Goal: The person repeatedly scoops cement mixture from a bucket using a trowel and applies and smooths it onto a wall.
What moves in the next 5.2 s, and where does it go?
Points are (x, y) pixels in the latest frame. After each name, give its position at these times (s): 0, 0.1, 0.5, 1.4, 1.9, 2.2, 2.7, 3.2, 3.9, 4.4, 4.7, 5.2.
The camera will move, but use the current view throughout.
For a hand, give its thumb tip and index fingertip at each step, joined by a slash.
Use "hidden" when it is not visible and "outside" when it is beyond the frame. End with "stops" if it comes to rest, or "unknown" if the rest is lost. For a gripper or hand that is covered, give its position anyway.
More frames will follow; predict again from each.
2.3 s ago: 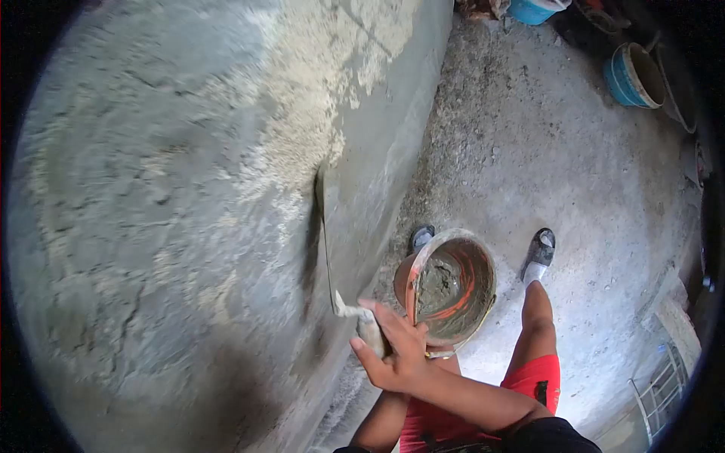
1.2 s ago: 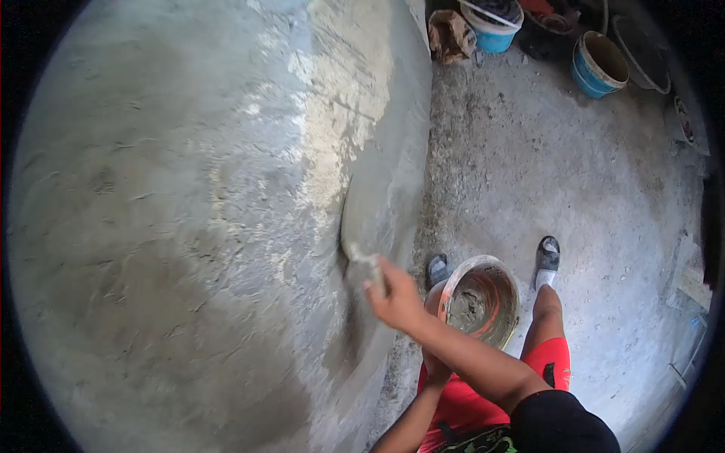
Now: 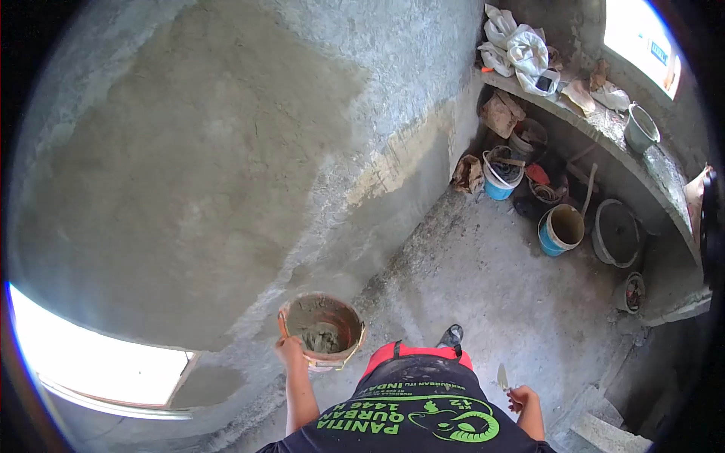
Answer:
orange cement-stained bucket: (322, 331) (327, 340) (353, 362) (392, 419) (473, 377) (519, 368) (543, 372) (514, 374) (436, 346) (423, 289) (415, 244) (413, 231)
metal trowel: (505, 385) (508, 380) (528, 376) (577, 372) (551, 391) (552, 354) (518, 366) (505, 366) (439, 321) (420, 308) (447, 251) (447, 259)
left hand: (294, 339)/(295, 339) (299, 347)/(302, 348) (328, 375)/(326, 373) (360, 432)/(362, 431) (434, 397)/(436, 392) (476, 379)/(478, 379) (508, 380)/(512, 380) (472, 383)/(477, 380) (393, 347)/(393, 348) (379, 297)/(385, 287) (378, 254)/(379, 247) (390, 247)/(390, 244)
right hand: (507, 395)/(508, 399) (507, 391)/(508, 396) (533, 388)/(532, 395) (574, 379)/(576, 386) (582, 378)/(582, 366) (582, 356)/(585, 343) (551, 363)/(550, 354) (534, 358)/(532, 355) (474, 329)/(475, 318) (446, 299)/(450, 305) (472, 241)/(475, 258) (460, 266)/(456, 277)

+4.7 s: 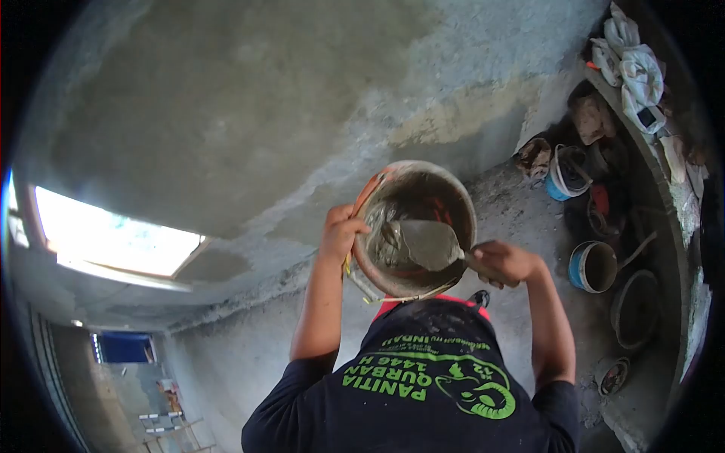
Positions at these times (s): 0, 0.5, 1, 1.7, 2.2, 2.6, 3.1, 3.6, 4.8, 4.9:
orange cement-stained bucket: (412, 230) (441, 199) (423, 215) (417, 230) (414, 232) (415, 234) (417, 236) (415, 234) (407, 218) (404, 210)
metal trowel: (446, 249) (458, 245) (418, 178) (407, 164) (384, 169) (397, 153) (361, 168) (384, 159) (431, 232) (431, 247)
left hand: (370, 225)/(375, 218) (411, 205)/(412, 202) (403, 215)/(404, 216) (397, 236)/(401, 235) (393, 236)/(394, 235) (394, 238)/(396, 237) (395, 240)/(397, 240) (396, 237)/(397, 236) (383, 222)/(382, 222) (382, 212)/(377, 212)
right hand: (474, 254)/(471, 270) (463, 261)/(455, 269) (412, 191)/(418, 190) (398, 175)/(406, 176) (383, 184)/(391, 181) (395, 170)/(403, 168) (359, 188)/(367, 184) (381, 175)/(388, 171) (432, 251)/(430, 251) (434, 260)/(435, 263)

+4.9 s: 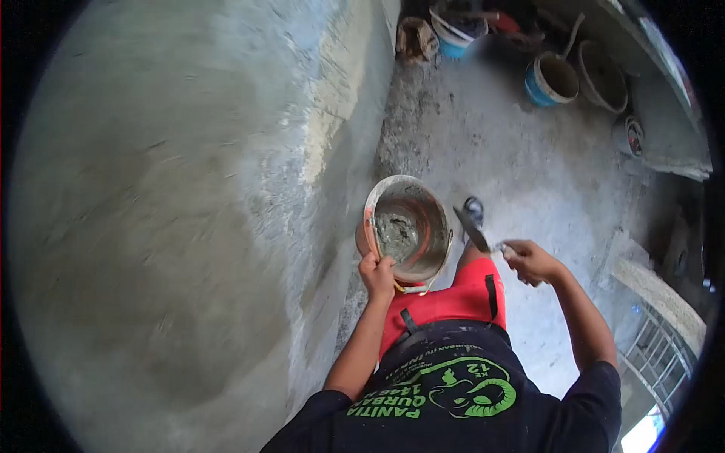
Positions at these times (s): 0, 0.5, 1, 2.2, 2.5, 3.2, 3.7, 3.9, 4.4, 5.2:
orange cement-stained bucket: (403, 231) (434, 250) (455, 284) (471, 290) (456, 275) (376, 270) (389, 281) (389, 270) (385, 274) (381, 280)
metal trowel: (483, 242) (429, 236) (443, 288) (491, 281) (503, 282) (352, 218) (331, 203) (311, 227) (322, 261) (318, 214)
left hand: (387, 257)/(384, 264) (378, 300)/(380, 288) (394, 333)/(396, 328) (418, 330)/(420, 327) (407, 317)/(409, 305) (365, 302)/(363, 298) (365, 313)/(364, 313) (366, 305)/(366, 302) (362, 297)/(362, 296) (359, 314)/(358, 306)
right hand: (505, 256)/(499, 251) (468, 244)/(470, 241) (495, 274)/(491, 262) (526, 274)/(516, 284) (536, 279)/(529, 284) (368, 246)/(370, 231) (341, 232)/(347, 223) (325, 256)/(332, 241) (345, 288)/(348, 276) (327, 239)/(331, 233)

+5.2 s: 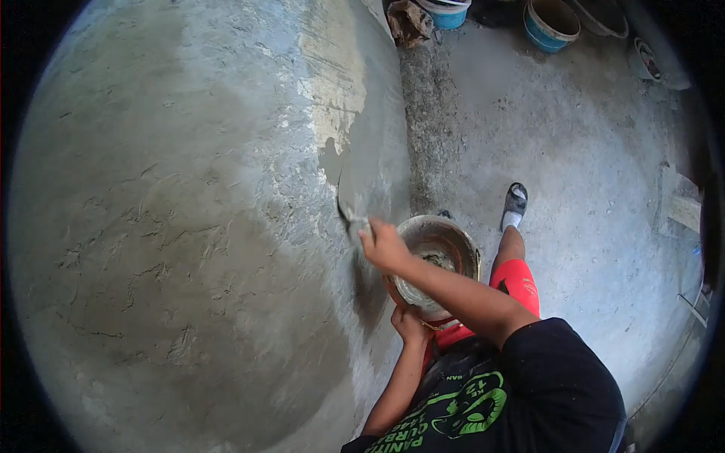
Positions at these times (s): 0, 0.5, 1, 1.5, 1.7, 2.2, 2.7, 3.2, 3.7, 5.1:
orange cement-stained bucket: (433, 268) (435, 276) (433, 276) (431, 277) (429, 278) (426, 283) (423, 288) (428, 281) (477, 350) (479, 344)
metal trowel: (349, 211) (352, 210) (344, 191) (350, 225) (367, 242) (376, 228) (332, 294) (582, 223) (547, 330) (512, 338)
left hand: (415, 309)/(413, 301) (420, 312)/(417, 304) (418, 316)/(411, 300) (415, 317)/(412, 309) (413, 318)/(409, 307) (412, 319)/(408, 314) (405, 319)/(391, 299) (414, 314)/(409, 310) (444, 394)/(442, 389) (454, 392)/(451, 385)
right hand: (363, 234)/(368, 228) (363, 221)/(371, 219) (350, 203)/(358, 202) (356, 237)/(364, 236) (375, 267)/(378, 263) (385, 247)/(390, 238) (368, 324)/(367, 301) (587, 246)/(578, 244) (591, 305)/(578, 296) (546, 321)/(544, 328)

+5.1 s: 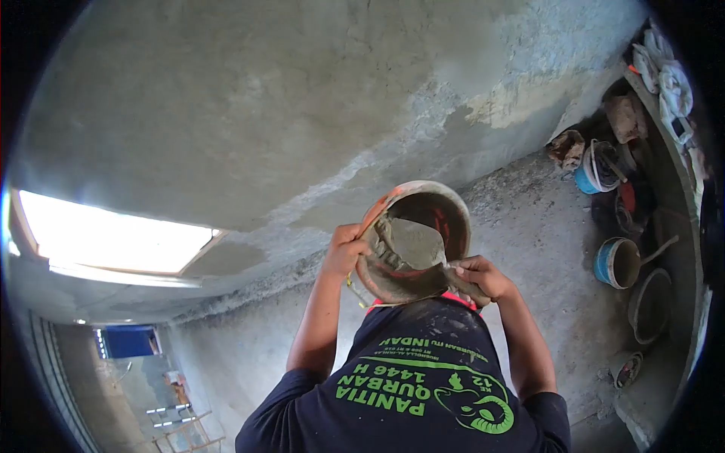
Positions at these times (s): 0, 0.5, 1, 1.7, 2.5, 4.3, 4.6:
orange cement-stained bucket: (412, 242) (390, 211) (374, 209) (358, 219) (361, 222) (348, 239) (356, 266)
metal trowel: (433, 256) (451, 227) (470, 153) (462, 126) (457, 150) (499, 261) (504, 294)
left hand: (365, 249)/(370, 244) (353, 214)/(352, 210) (340, 219)/(342, 211) (327, 229)/(326, 227) (329, 234)/(328, 229) (332, 260)/(330, 257) (339, 277)/(336, 269)
right hand: (457, 269)/(446, 278) (465, 247)/(457, 259) (457, 168)/(465, 168) (450, 137)/(462, 140) (446, 160)/(454, 160) (489, 270)/(490, 277) (506, 310)/(510, 315)

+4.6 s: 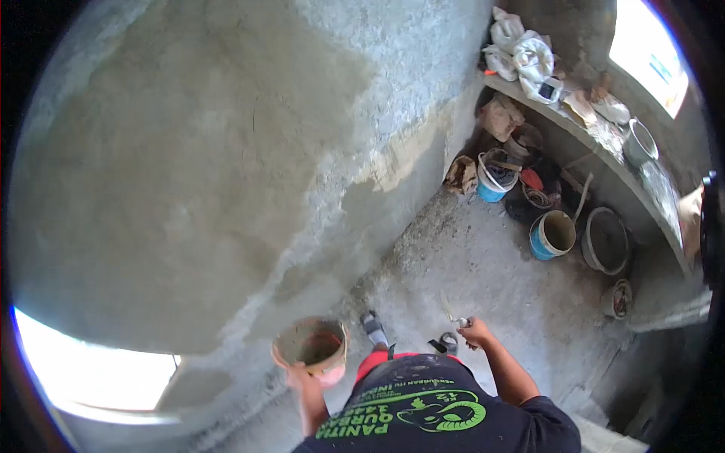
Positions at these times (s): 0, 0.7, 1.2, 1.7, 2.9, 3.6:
orange cement-stained bucket: (312, 350) (378, 352) (350, 347) (316, 352) (304, 320) (271, 360)
metal trowel: (453, 317) (460, 337) (366, 364) (332, 368) (358, 241) (337, 241)
left hand: (301, 364)/(296, 359) (345, 364)/(346, 361) (324, 359)/(322, 359) (292, 361)/(295, 357) (278, 344)/(273, 332) (253, 381)/(253, 380)
right hand: (462, 329)/(468, 330) (483, 347)/(483, 338) (395, 360)/(395, 354) (355, 370)/(353, 370) (356, 262)/(360, 258) (326, 258)/(336, 254)

